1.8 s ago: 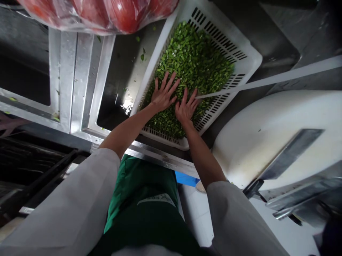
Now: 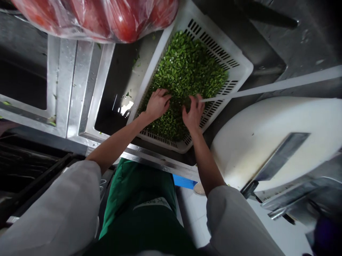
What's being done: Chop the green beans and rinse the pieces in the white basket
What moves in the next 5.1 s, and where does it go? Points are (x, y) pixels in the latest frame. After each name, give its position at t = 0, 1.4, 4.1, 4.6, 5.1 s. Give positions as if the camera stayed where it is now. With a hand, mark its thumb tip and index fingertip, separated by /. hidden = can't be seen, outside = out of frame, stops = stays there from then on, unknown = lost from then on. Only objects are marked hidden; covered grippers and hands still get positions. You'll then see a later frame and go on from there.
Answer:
left hand: (171, 101)/(174, 100) (189, 92)/(190, 80) (187, 90)/(190, 79) (168, 87)/(169, 89) (190, 83)/(187, 82)
right hand: (185, 104)/(188, 97) (214, 79)/(216, 75) unknown

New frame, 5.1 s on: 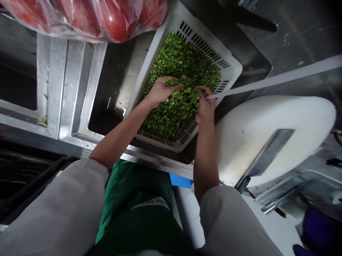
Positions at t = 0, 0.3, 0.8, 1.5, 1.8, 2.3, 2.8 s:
left hand: (182, 83)/(180, 82) (181, 92)/(182, 87) (169, 119)/(174, 102) (156, 116)/(163, 104) (158, 117)/(163, 105) (163, 100)/(167, 87) (162, 109)/(170, 96)
right hand: (196, 89)/(191, 87) (189, 92)/(189, 88) (171, 114)/(178, 105) (160, 89)/(165, 77) (166, 95)/(169, 84) (167, 108)/(171, 97) (173, 111)/(175, 100)

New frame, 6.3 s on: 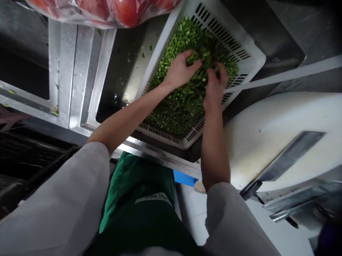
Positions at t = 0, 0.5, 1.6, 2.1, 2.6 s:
left hand: (198, 62)/(198, 62) (187, 87)/(189, 82) (189, 69)/(198, 50) (178, 82)/(185, 72) (171, 91)/(174, 78)

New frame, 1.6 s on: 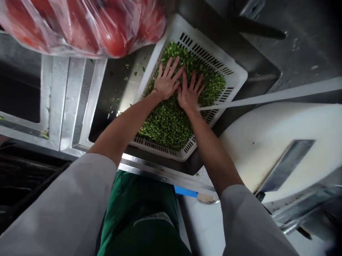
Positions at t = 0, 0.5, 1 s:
left hand: (180, 87)/(187, 71) (170, 99)/(176, 89) (165, 108)/(167, 95)
right hand: (177, 89)/(183, 78) (160, 120)/(164, 110) (163, 125)/(165, 114)

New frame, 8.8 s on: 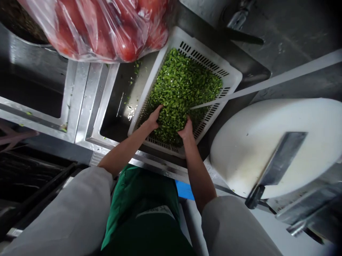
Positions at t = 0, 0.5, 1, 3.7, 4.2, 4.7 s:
left hand: (168, 103)/(170, 109) (173, 84)/(166, 77) (171, 112)/(171, 111) (172, 106)/(172, 111) (176, 90)/(170, 82) (175, 106)/(174, 107)
right hand: (184, 113)/(178, 116) (201, 88)/(204, 88) (177, 106)/(178, 107) (185, 114)/(175, 117) (198, 98)/(201, 95) (182, 110)/(179, 110)

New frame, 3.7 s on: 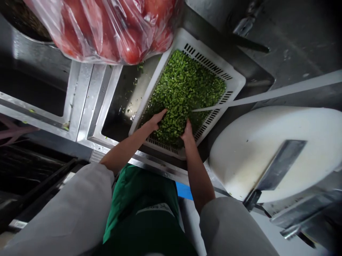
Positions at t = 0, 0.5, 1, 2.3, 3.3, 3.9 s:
left hand: (173, 107)/(173, 112) (178, 91)/(172, 82) (176, 107)/(175, 107) (169, 121)/(172, 111) (166, 119)/(167, 107) (161, 105)/(166, 104)
right hand: (185, 115)/(175, 117) (200, 99)/(203, 96) (183, 111)/(180, 111) (178, 117)/(179, 110) (174, 88)/(176, 85) (175, 92)/(166, 101)

